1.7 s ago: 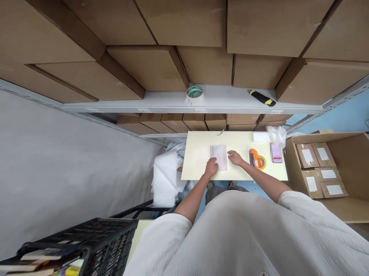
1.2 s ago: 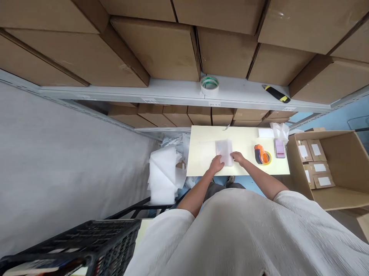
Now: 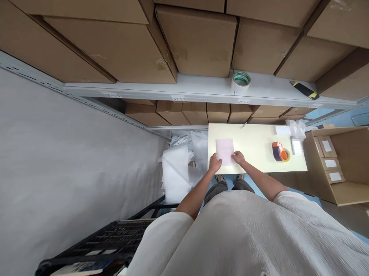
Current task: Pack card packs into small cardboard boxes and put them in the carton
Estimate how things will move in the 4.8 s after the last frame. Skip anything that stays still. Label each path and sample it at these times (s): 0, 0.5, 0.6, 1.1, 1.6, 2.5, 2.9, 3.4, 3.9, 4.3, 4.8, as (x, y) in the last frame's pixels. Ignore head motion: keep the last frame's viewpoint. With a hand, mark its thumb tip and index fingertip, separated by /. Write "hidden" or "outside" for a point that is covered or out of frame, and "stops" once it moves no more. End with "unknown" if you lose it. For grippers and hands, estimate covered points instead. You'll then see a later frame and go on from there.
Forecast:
pink card pack in foam wrap: (225, 152) (221, 147) (219, 143) (216, 135) (223, 136) stops
left hand: (221, 160)/(217, 153) (217, 158)/(215, 150) (216, 156)/(215, 148) (218, 155)/(217, 147) (219, 155)/(218, 147) (228, 161)/(227, 153) (227, 190)/(222, 181) (215, 262)/(205, 255) outside outside outside
right hand: (233, 156)/(234, 154) (229, 150)/(230, 149) (227, 146)/(228, 146) (224, 140)/(224, 139) unknown

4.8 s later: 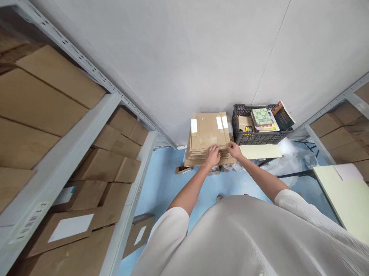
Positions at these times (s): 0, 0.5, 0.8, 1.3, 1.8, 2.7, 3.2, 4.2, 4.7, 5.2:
small cardboard box with white labels: (208, 130) (208, 131) (208, 131) (207, 132) (205, 127) (305, 140) outside (361, 200) (355, 198) (354, 199)
left hand: (218, 153)/(221, 146) (218, 154)/(220, 149) (217, 154)/(220, 148) (211, 155)/(213, 147) (211, 154)/(212, 143) (289, 169)/(292, 158) (332, 199)/(339, 186) (337, 188)/(341, 187) unknown
right hand: (227, 148)/(227, 146) (228, 146)/(229, 142) (227, 146)/(227, 142) (222, 144)/(222, 139) (220, 138)/(219, 136) (315, 163)/(312, 159) (366, 207)/(363, 203) (357, 210)/(358, 211) (368, 215)/(367, 215) (365, 216)/(368, 221)

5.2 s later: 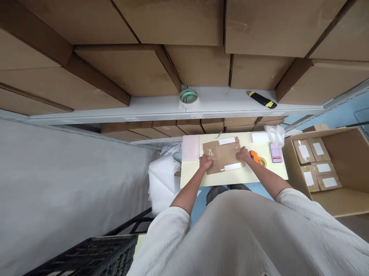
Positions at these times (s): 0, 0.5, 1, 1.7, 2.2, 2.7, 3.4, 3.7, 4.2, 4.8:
right hand: (236, 155)/(240, 151) (237, 151)/(241, 149) (234, 150)/(235, 149) (231, 145)/(236, 147) (232, 151)/(234, 146) (235, 151)/(232, 148) (234, 152)/(234, 146) (237, 154)/(235, 148) (238, 158)/(235, 151) (238, 158)/(237, 151)

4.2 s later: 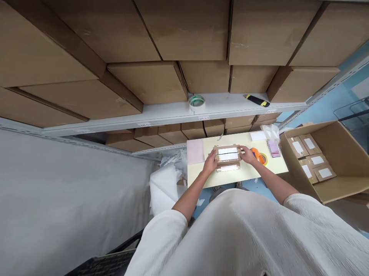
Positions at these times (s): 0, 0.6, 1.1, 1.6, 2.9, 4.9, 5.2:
orange and blue tape dispenser: (259, 156) (259, 156) (258, 157) (255, 151) (238, 147) (239, 151) (233, 149)
left hand: (216, 160)/(217, 151) (227, 160)/(228, 154) (227, 160)/(228, 155) (227, 160)/(228, 154) (227, 160)/(228, 155) (225, 149)/(219, 144) (220, 148)/(213, 144)
right hand: (241, 154)/(237, 148) (241, 154)/(239, 148) (252, 161)/(255, 160) (256, 155)/(255, 154) (242, 155)/(242, 148) (244, 157)/(242, 151) (241, 155)/(239, 149)

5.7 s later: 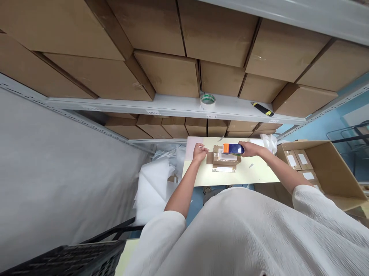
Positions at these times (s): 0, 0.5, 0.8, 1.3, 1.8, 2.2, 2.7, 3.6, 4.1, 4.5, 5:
orange and blue tape dispenser: (233, 149) (235, 147) (238, 149) (237, 150) (238, 150) (237, 151) (246, 153) (254, 157) (247, 156) (247, 156) (254, 160)
left hand: (209, 150)/(203, 146) (206, 151)/(200, 148) (210, 152)/(204, 149) (215, 154)/(210, 152) (213, 154)/(212, 149) (224, 161)/(222, 144) (222, 161)/(222, 146) stops
right hand: (241, 156)/(239, 150) (245, 154)/(242, 147) (247, 155)/(244, 149) (246, 156)/(244, 150) (247, 156)/(244, 151) (247, 156)/(243, 150) (255, 160)/(250, 153) (261, 163)/(256, 156) (248, 165)/(247, 156) (250, 165)/(247, 157) (246, 168)/(245, 159)

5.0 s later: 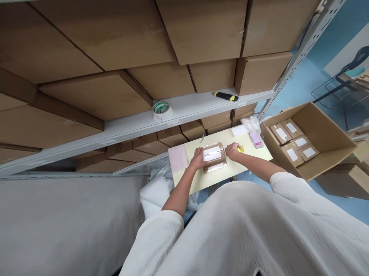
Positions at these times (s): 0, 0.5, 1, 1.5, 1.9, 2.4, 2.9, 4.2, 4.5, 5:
small cardboard box with white labels: (214, 156) (213, 156) (214, 156) (214, 156) (213, 156) (208, 146) (212, 153) (206, 150) stops
orange and blue tape dispenser: (237, 150) (241, 146) stops
left hand: (210, 162)/(204, 147) (210, 162)/(203, 147) (210, 162)/(203, 148) (211, 154)/(200, 147) (204, 153)/(200, 149) (197, 149)/(195, 147) (201, 157)/(197, 153) (198, 153)/(201, 148) (201, 163)/(201, 155) (201, 165)/(202, 161)
right hand: (232, 160)/(230, 151) (242, 143)/(245, 148) (244, 148)/(246, 144) (218, 149)/(223, 141) (221, 147)/(221, 142) (219, 143)/(220, 139) (223, 149)/(224, 146) (213, 150)/(206, 150) (216, 148)/(216, 146) (220, 157)/(211, 139)

